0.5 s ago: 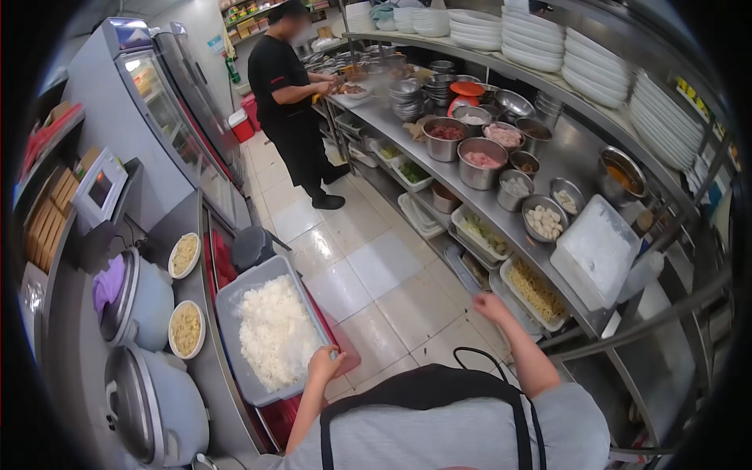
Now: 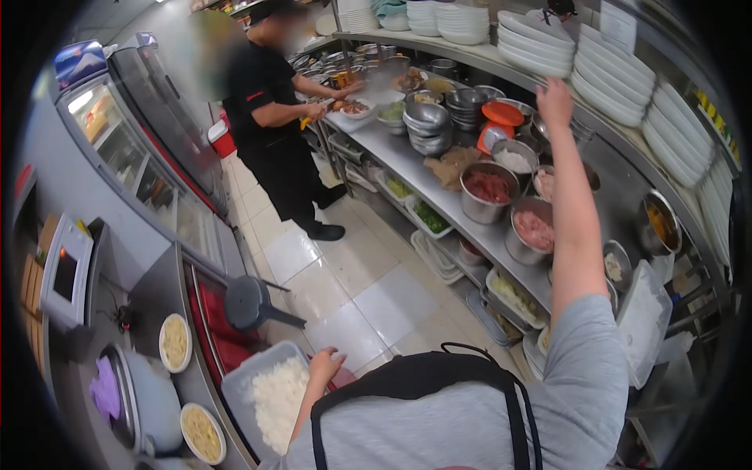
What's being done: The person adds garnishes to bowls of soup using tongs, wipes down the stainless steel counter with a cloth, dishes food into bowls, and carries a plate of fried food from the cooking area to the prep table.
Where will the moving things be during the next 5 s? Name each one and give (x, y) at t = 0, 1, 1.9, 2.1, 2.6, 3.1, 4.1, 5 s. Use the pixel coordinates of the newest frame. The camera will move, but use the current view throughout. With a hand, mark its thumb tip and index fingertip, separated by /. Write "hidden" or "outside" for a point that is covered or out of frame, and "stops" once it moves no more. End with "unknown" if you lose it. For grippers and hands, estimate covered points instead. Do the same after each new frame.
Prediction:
white square plate of fried chicken: hidden (403, 61) hidden hidden (422, 74) (443, 166) (461, 429) outside
left hand: (346, 352)/(337, 347) (392, 70)/(392, 72) (395, 107)/(393, 109) (396, 96)/(395, 97) (412, 67)/(418, 70) (439, 144)/(452, 156) (490, 410)/(494, 418) outside
right hand: (539, 87)/(547, 78) (544, 87)/(553, 80) (566, 101)/(585, 104) (566, 102)/(587, 105) (536, 81)/(551, 76) (461, 189)/(475, 186) (412, 467)/(440, 465) outside

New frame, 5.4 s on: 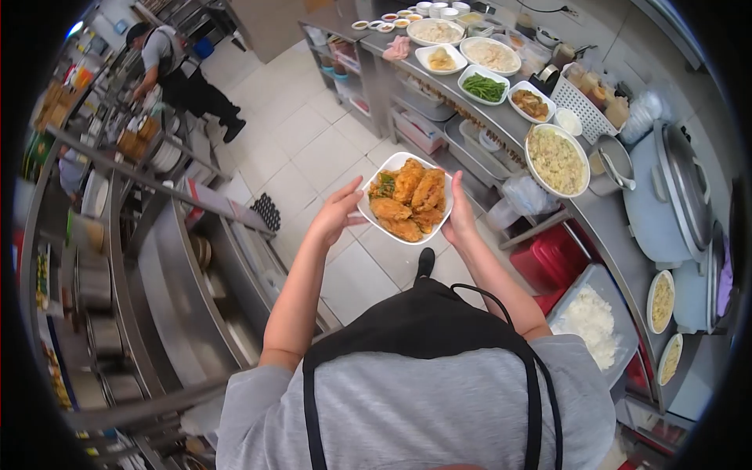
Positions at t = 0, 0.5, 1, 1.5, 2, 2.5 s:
white square plate of fried chicken: (407, 199) (392, 95) (331, 59) (373, 20) (364, 3) (365, 4)
pink cloth: (397, 48) (397, 48) (391, 46) (355, 25) (386, 31) (402, 58)
left hand: (361, 189)/(364, 175) (360, 103)/(369, 101) (306, 66)/(315, 63) (349, 23)/(358, 23) (345, 5)/(351, 6) (355, 7)/(359, 8)
right hand: (463, 169)/(433, 166) (427, 68)/(407, 75) (382, 33)/(385, 31) (373, 10)/(370, 10) (390, 5)/(383, 8) (406, 33)/(412, 39)

